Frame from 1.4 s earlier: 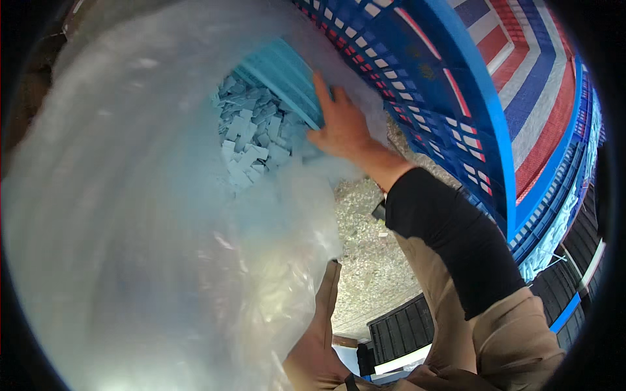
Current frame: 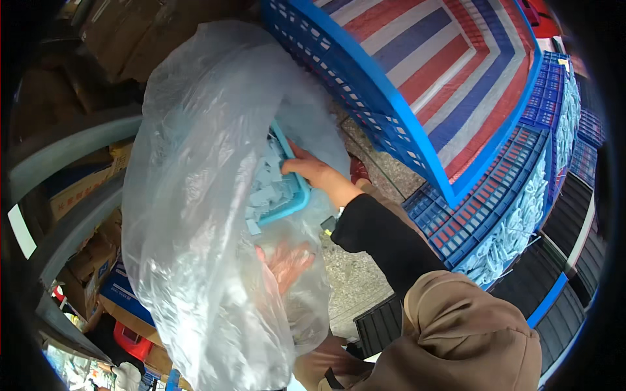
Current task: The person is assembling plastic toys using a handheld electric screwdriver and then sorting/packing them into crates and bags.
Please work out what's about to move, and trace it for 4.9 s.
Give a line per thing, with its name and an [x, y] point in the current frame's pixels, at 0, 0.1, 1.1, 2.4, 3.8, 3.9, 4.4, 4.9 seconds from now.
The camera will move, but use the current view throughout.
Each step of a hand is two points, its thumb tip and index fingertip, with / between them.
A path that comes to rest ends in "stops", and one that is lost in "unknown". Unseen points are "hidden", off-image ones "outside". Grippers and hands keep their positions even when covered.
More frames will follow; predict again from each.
light blue basket of flat plastic pieces: [266, 178] [282, 169] [460, 236] [547, 272] hidden hidden hidden hidden
large clear plastic bag of blue pieces: [225, 205] [214, 222] [81, 141] stops
left hand: [266, 250]/[294, 231] [272, 263]/[302, 243] [338, 288]/[328, 275] unknown
right hand: [284, 169]/[275, 139] [319, 182]/[310, 147] [496, 282]/[486, 252] [516, 325]/[515, 310] unknown

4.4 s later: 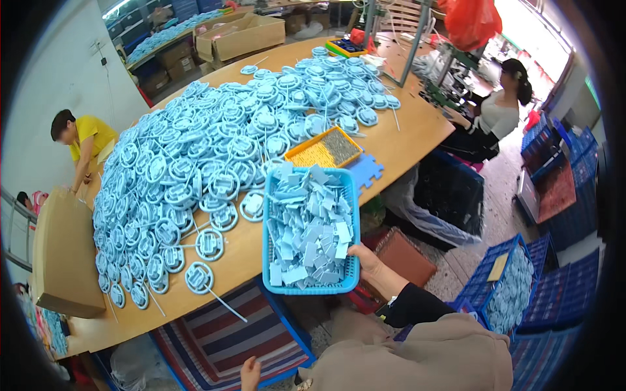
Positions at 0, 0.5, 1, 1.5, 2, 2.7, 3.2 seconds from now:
light blue basket of flat plastic pieces: [311, 230] [265, 220] [239, 230] [209, 229] [211, 221] [245, 184] [289, 139]
yellow tray of screws: [325, 152] [325, 152] [325, 152] [329, 162] [334, 169] [341, 161] [346, 138]
blue foam puzzle mat: [360, 171] [360, 171] [360, 171] [360, 171] [349, 193] [360, 183] [355, 171]
left hand: [259, 361]/[255, 356] [224, 292]/[227, 280] [212, 282]/[221, 272] [179, 278]/[187, 269] [193, 271]/[200, 263] [216, 228]/[222, 223] [259, 169]/[265, 170]
right hand: [347, 251]/[336, 236] [306, 233]/[292, 220] [273, 227]/[268, 212] [360, 149]/[364, 148] [366, 153]/[367, 157] [359, 135]/[358, 135] [322, 136]/[315, 138]

